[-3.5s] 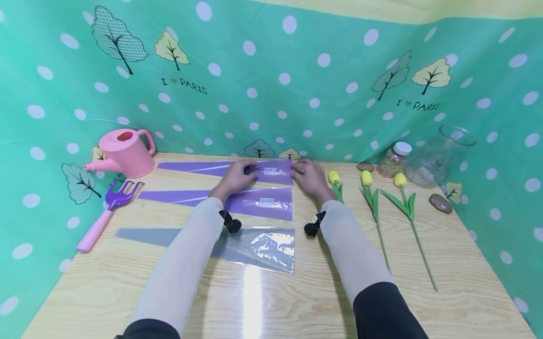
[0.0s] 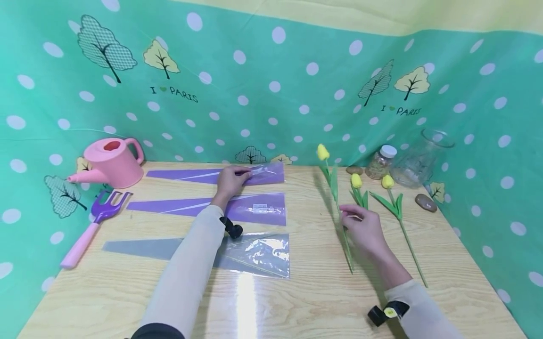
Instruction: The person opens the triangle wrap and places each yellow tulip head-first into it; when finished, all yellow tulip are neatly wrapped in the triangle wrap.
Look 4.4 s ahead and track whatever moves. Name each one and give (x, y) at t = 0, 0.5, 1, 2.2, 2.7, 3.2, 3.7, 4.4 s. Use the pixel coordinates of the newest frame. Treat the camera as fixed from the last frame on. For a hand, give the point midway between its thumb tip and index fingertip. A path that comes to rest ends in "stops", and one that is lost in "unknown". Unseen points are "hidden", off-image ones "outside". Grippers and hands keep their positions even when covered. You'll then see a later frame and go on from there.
yellow tulip: (337, 203) (351, 165) (347, 158) (321, 169) (315, 171) (307, 179) (299, 182) (299, 182)
right hand: (339, 212) (339, 177) (334, 162) (304, 171) (298, 173) (293, 177) (307, 156) (332, 173)

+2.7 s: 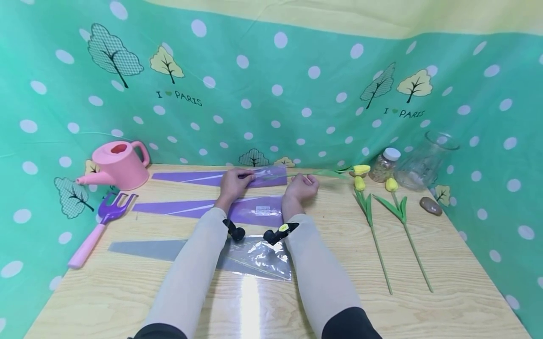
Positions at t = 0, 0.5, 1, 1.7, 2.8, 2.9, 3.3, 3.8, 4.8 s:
yellow tulip: (317, 173) (310, 181) (301, 184) (301, 184) (300, 184) (298, 183) (288, 179) (272, 181) (271, 182)
right hand: (300, 175) (295, 179) (309, 159) (335, 176) (329, 188) (327, 186) (317, 178) (299, 181) (313, 183)

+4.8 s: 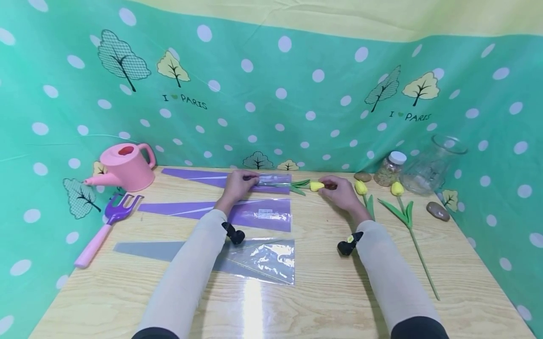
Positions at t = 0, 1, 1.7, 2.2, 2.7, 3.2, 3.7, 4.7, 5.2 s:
yellow tulip: (275, 185) (261, 182) (258, 181) (252, 180) (250, 180) stops
left hand: (256, 178) (257, 176) (258, 175) (259, 174) (259, 173) (258, 173) (257, 190) (257, 211) (257, 209)
right hand: (317, 185) (299, 179) (296, 177) (288, 177) (284, 177) (298, 177) (297, 193) (284, 214) (283, 203)

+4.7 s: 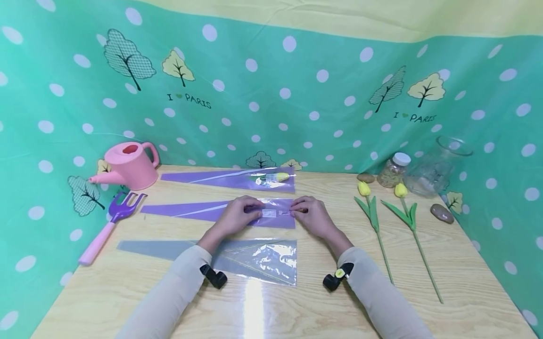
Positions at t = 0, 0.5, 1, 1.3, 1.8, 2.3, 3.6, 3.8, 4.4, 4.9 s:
yellow tulip: (378, 232) (378, 232) (378, 232) (378, 232) (378, 232) (378, 232) (370, 201) (372, 191) (368, 182) (345, 188)
right hand: (287, 214) (286, 203) (285, 191) (318, 191) (369, 217) (383, 242) (366, 211) (363, 198) (356, 186) (331, 193)

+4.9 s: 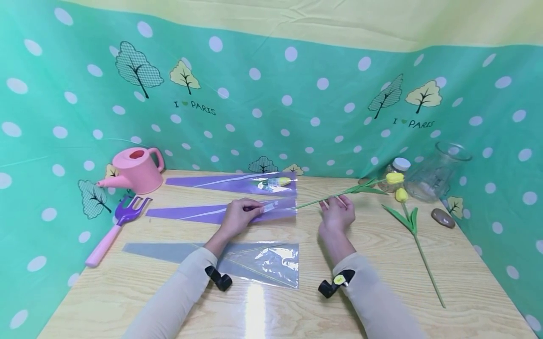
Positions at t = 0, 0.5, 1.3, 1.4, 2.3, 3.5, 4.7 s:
yellow tulip: (346, 192) (328, 200) (318, 210) (317, 210) (317, 210) (309, 211) (280, 215)
right hand: (332, 196) (316, 203) (311, 203) (317, 199) (354, 196) (338, 207) (309, 212)

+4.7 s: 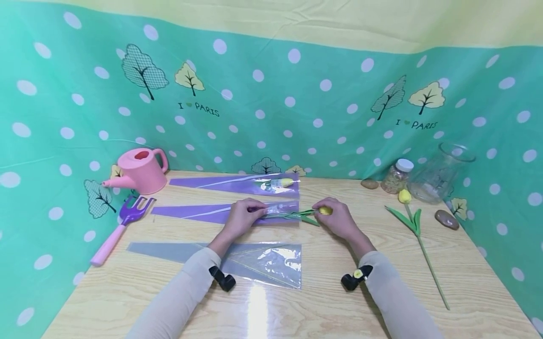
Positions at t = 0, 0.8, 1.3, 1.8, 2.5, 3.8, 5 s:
gray triangular flower wrap: (223, 259) (223, 259) (223, 259) (223, 259) (223, 259) (208, 254) (208, 246)
yellow tulip: (283, 216) (282, 216) (268, 216) (258, 215) (250, 213) (248, 208) (248, 208)
left hand: (264, 210) (264, 211) (265, 210) (266, 210) (267, 210) (267, 252) (267, 243)
right hand: (312, 212) (329, 212) (314, 210) (299, 212) (289, 213) (294, 253) (292, 240)

